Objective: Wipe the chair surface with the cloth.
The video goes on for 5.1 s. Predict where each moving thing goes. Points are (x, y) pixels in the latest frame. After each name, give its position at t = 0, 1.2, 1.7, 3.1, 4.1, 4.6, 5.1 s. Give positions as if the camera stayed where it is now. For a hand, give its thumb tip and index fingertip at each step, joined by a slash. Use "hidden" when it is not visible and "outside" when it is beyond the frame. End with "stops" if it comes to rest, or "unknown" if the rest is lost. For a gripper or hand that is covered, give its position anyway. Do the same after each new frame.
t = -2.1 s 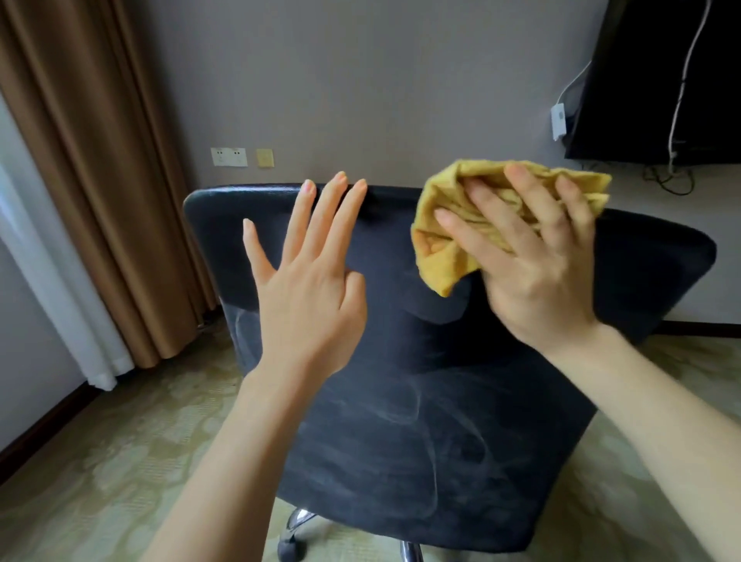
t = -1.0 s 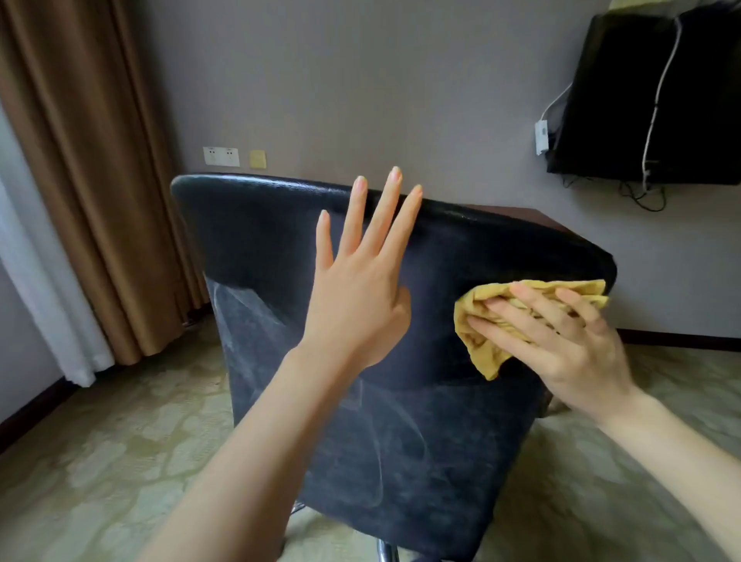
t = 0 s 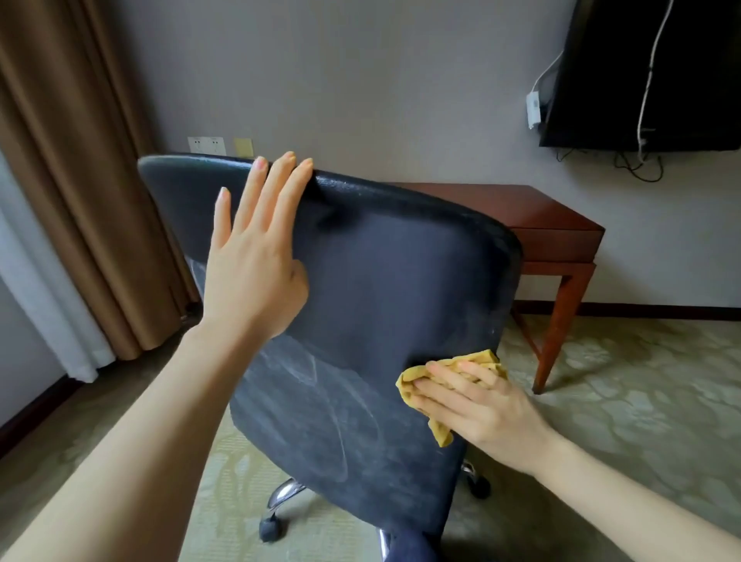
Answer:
yellow cloth: (448, 385) (459, 387) (357, 247) (286, 276) (289, 338) (278, 266) (172, 212)
black leather swivel chair: (350, 336) (351, 351) (341, 343) (298, 324) (308, 301) (311, 295) (275, 270)
left hand: (278, 268)/(298, 157) (295, 300)/(280, 190) (268, 404)/(244, 322) (196, 382)/(181, 311) (226, 340)/(211, 274) (260, 345)/(236, 276) (188, 359)/(190, 310)
right hand: (444, 387)/(418, 379) (467, 396)/(433, 389) (349, 257)/(318, 244) (288, 297)/(258, 264) (289, 350)/(274, 339) (275, 269)/(255, 259) (165, 230)/(171, 217)

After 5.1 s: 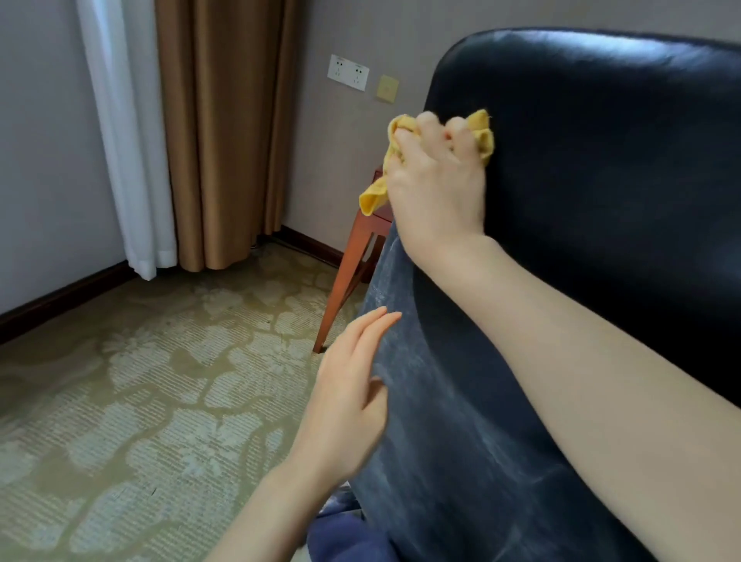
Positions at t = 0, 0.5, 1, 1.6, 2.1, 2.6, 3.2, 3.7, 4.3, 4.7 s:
yellow cloth: (426, 148) (399, 331) (498, 348) (492, 191) (412, 294) (408, 406) (697, 454) (576, 410) outside outside
black leather swivel chair: (562, 307) (560, 330) (592, 353) (544, 279) (548, 293) (572, 327) (680, 384) (663, 378) (676, 390) (664, 387)
left hand: (366, 381)/(400, 311) (307, 409)/(328, 340) (390, 329)/(406, 268) (370, 208)/(398, 225) (351, 206)/(407, 255) (402, 285)/(401, 267) (460, 426)/(435, 372) (489, 482)/(472, 412) (540, 521)/(476, 436) (557, 530)/(488, 440)
right hand: (405, 174)/(413, 155) (390, 367)/(375, 323) (492, 409)/(473, 349) (464, 201)/(454, 169) (395, 326)/(387, 292) (411, 444)/(392, 409) (685, 448)/(633, 417) (556, 427)/(527, 386) outside outside

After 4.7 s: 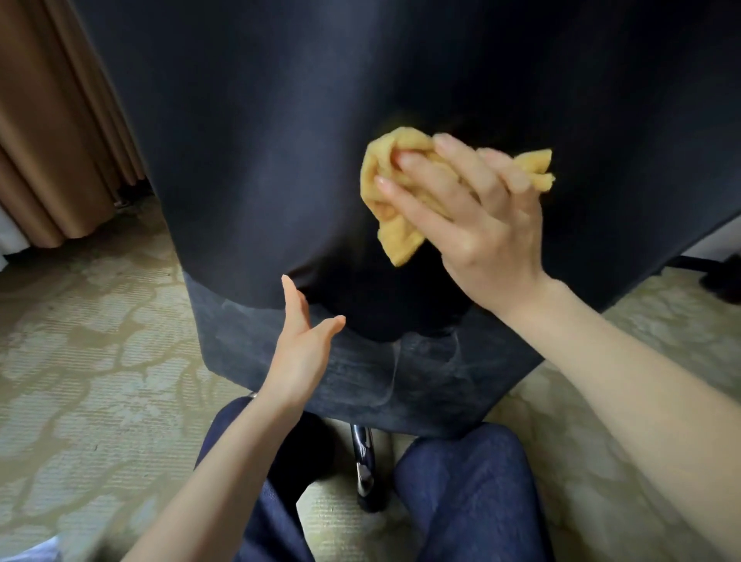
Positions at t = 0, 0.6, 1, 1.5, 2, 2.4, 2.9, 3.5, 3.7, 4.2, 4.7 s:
yellow cloth: (434, 185) (395, 328) (467, 322) (407, 184) (421, 367) (494, 339) (463, 195) (377, 371) (411, 389) (474, 275) (296, 204)
black leather swivel chair: (394, 180) (392, 204) (391, 193) (392, 197) (399, 204) (395, 204) (397, 205) (400, 209) (395, 213) (389, 211) (381, 212)
left hand: (337, 313)/(280, 270) (315, 309)/(271, 259) (300, 279)/(258, 250) (331, 309)/(296, 270) (343, 315)/(306, 272) (331, 310)/(299, 268) (332, 308)/(297, 267) (325, 314)/(304, 266) (326, 326)/(301, 271) (333, 331)/(308, 273) (266, 349)/(271, 301)
right hand: (415, 181)/(383, 169) (399, 337)/(369, 325) (459, 325)/(427, 313) (378, 191)/(349, 175) (413, 377)/(398, 361) (483, 343)/(453, 330) (424, 203)/(402, 189) (376, 414)/(365, 394) (407, 405)/(393, 394) (455, 273)/(431, 270) (285, 223)/(262, 196)

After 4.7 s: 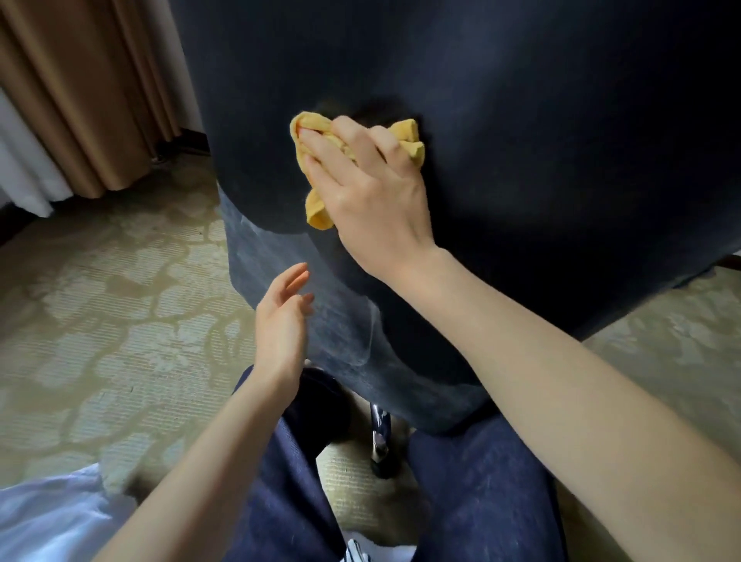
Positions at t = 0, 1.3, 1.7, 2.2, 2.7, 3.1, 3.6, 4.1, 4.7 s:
yellow cloth: (345, 155) (437, 276) (377, 331) (378, 402) (420, 390) (393, 389) (377, 396) (419, 338) (337, 249)
black leather swivel chair: (440, 168) (453, 187) (453, 187) (453, 187) (453, 187) (453, 187) (453, 187) (453, 187) (425, 160)
left hand: (300, 308)/(308, 260) (431, 291)/(438, 289) (330, 334)/(370, 299) (319, 355)/(376, 343) (410, 388)/(418, 361) (379, 378)/(385, 359) (365, 376)/(374, 361) (337, 338)/(379, 325) (283, 326)/(301, 306)
right hand: (333, 176)/(310, 144) (459, 296)/(432, 244) (439, 333)/(425, 266) (414, 369)/(400, 336) (430, 354)/(435, 328) (396, 373)/(406, 333) (373, 393)/(395, 349) (428, 313)/(426, 294) (355, 261)/(323, 245)

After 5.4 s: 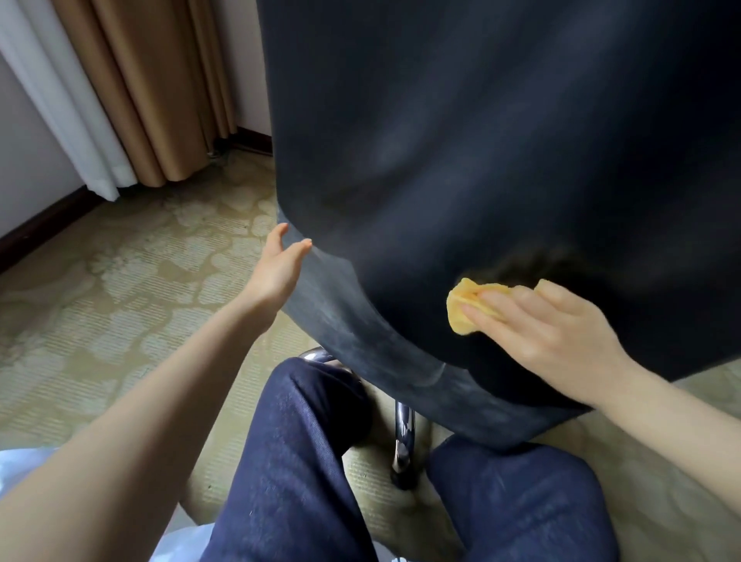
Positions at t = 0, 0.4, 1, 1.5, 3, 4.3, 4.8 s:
yellow cloth: (477, 305) (319, 189) (395, 305) (310, 215) (287, 244) (320, 264) (289, 305)
black leather swivel chair: (492, 185) (446, 178) (447, 189) (438, 191) (421, 192) (411, 220) (364, 233)
left hand: (307, 237)/(287, 218) (266, 182)/(269, 167) (272, 247)/(283, 185) (245, 191)/(302, 221) (253, 223)/(292, 240) (278, 243)/(297, 252) (267, 258)/(282, 260)
right hand: (503, 304)/(474, 296) (338, 213)/(316, 193) (412, 299)/(388, 307) (318, 232)/(296, 220) (305, 266)/(285, 255) (329, 273)/(320, 275) (291, 323)/(284, 313)

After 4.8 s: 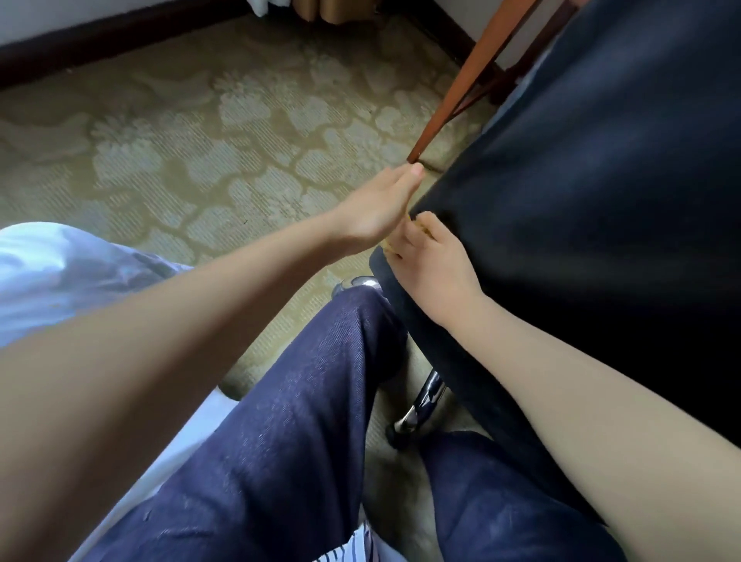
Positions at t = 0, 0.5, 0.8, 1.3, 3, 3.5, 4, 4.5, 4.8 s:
yellow cloth: (401, 236) (477, 361) (584, 381) (500, 305) (509, 454) (722, 485) (533, 430) (527, 495) (600, 475)
black leather swivel chair: (602, 214) (706, 256) outside (670, 270) (690, 297) outside (702, 333) (696, 329) (713, 319)
left hand: (419, 171)/(430, 182) (474, 207)/(449, 185) (505, 286)/(472, 252) (502, 229)/(481, 245) (523, 212)/(504, 221) (573, 338)/(553, 300) (595, 332)/(564, 291) (589, 335)/(553, 288) (548, 336)/(545, 292)
right hand: (393, 259)/(389, 242) (487, 398)/(477, 389) (598, 399)/(571, 385) (504, 324)/(491, 307) (519, 502)/(503, 459) (735, 516)/(705, 476) (531, 466)/(523, 426) (544, 544)/(523, 500) (640, 505)/(585, 452)

